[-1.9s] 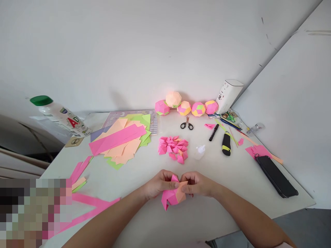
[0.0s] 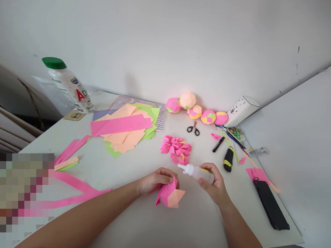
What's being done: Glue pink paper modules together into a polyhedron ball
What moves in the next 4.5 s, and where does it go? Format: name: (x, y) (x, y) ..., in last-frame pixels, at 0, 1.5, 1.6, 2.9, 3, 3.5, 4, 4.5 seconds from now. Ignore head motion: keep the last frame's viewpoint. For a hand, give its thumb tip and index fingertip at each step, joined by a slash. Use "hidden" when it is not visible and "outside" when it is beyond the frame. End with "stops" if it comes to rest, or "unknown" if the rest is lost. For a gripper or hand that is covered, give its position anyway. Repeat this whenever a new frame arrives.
partly built pink and peach paper ball: (170, 194) (185, 198) (184, 198) (182, 183) (182, 183) (182, 182) (184, 183) (181, 203)
small translucent glue bottle: (199, 174) (203, 165) stops
left hand: (175, 182)/(174, 188) (179, 204)/(187, 177) (177, 223)/(189, 179) (175, 169)/(183, 166) (176, 173)/(183, 164) (176, 177)/(183, 165) (177, 177)/(182, 168) (183, 196)/(187, 181)
right hand: (199, 178)/(201, 169) (186, 180)/(182, 182) (187, 179)/(183, 185) (192, 177)/(192, 173) (192, 177)/(192, 174) (192, 177)/(192, 174) (193, 177)/(190, 173) (184, 191)/(183, 185)

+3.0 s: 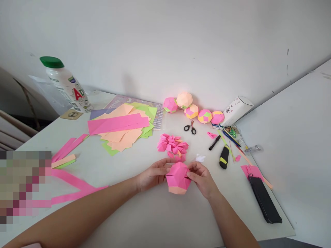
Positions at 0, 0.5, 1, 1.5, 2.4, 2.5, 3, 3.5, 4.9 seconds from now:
partly built pink and peach paper ball: (178, 178) (178, 178) (180, 179) (177, 198) (175, 184) (174, 186) (173, 185) (174, 189) (176, 192)
small translucent glue bottle: (198, 160) (198, 160) (198, 160) (198, 160) (198, 162) (196, 161) (199, 170) stops
left hand: (172, 169)/(179, 160) (172, 173)/(179, 162) (173, 173)/(179, 164) (179, 191)/(183, 177) (175, 175)/(176, 177) (175, 176)/(175, 179) (175, 176)/(175, 178) (175, 180)/(176, 183) (175, 185)/(177, 185)
right hand: (187, 172)/(188, 170) (188, 172)/(188, 170) (188, 172)/(186, 169) (180, 186)/(179, 181) (194, 165)/(198, 155) (191, 164)/(193, 156) (200, 172)/(200, 165) (201, 167)/(200, 165) (201, 166)/(199, 166)

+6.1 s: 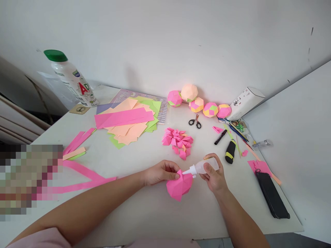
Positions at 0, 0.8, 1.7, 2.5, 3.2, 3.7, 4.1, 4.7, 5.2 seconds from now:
partly built pink and peach paper ball: (179, 185) (179, 185) (179, 184) (178, 186) (177, 187) (177, 187) (179, 171) (175, 170) (177, 175)
left hand: (180, 177)/(181, 177) (180, 177)/(182, 177) (180, 175)/(180, 175) (180, 177)/(181, 178) (179, 176)/(180, 177) (179, 176)/(179, 178) (178, 162)/(180, 166) (176, 158)/(180, 165) (177, 170)/(176, 169)
right hand: (205, 162)/(205, 161) (204, 160)/(204, 159) (205, 162)/(204, 160) (205, 163)/(204, 161) (206, 169)/(205, 164) (205, 169)/(205, 164) (214, 163)/(209, 161) (213, 162)/(208, 161) (216, 159)/(209, 159)

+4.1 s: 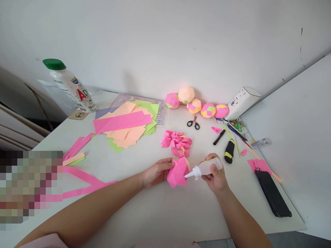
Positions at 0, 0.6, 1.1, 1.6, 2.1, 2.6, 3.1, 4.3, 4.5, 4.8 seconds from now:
partly built pink and peach paper ball: (178, 172) (174, 172) (176, 176) (177, 187) (178, 188) (177, 190) (173, 192) stops
small translucent glue bottle: (207, 167) (206, 166) (207, 166) (201, 152) (204, 155) stops
left hand: (177, 164)/(179, 167) (175, 160)/(179, 167) (176, 172)/(176, 170) (178, 178)/(178, 179) (179, 178)/(178, 183) (179, 179)/(178, 184) stops
right hand: (212, 163)/(207, 161) (211, 162)/(207, 161) (214, 159)/(208, 160) (197, 158)/(201, 150) (199, 157)/(205, 149) (185, 175)/(183, 178) (184, 185)/(184, 183) stops

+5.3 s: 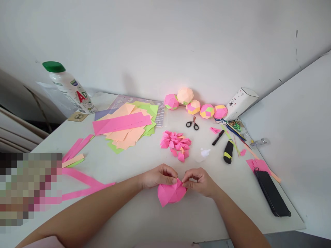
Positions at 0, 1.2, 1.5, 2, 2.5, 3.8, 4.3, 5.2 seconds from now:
partly built pink and peach paper ball: (172, 192) (174, 196) (174, 195) (176, 180) (177, 172) (175, 170) (176, 170) (175, 174)
left hand: (178, 182)/(175, 186) (179, 187)/(173, 191) (179, 187)/(173, 191) (175, 159)/(181, 166) (176, 170)/(182, 158) (181, 180)/(184, 174) (178, 172)/(184, 169) (180, 182)/(187, 175)
right hand: (182, 184)/(182, 185) (181, 185)/(181, 185) (181, 185)/(182, 184) (187, 177)/(188, 177) (185, 174)/(185, 166) (184, 175)/(186, 172) stops

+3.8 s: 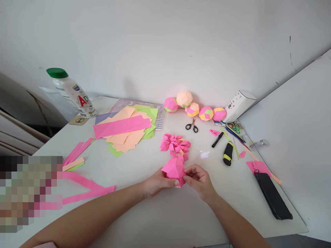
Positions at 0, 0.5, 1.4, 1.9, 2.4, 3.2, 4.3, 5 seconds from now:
partly built pink and peach paper ball: (174, 172) (176, 173) (174, 177) (172, 168) stops
small translucent glue bottle: (203, 156) (203, 156) (203, 156) (203, 156) (200, 161) (202, 170) stops
left hand: (180, 183)/(183, 176) (178, 174)/(183, 172) (180, 184)/(186, 177) (173, 171)/(178, 168) (172, 164)/(178, 160) stops
right hand: (184, 177)/(186, 174) (185, 174)/(185, 173) (184, 176)/(185, 175) (203, 162)/(211, 151) (198, 165)/(200, 155) (199, 172)/(203, 166) stops

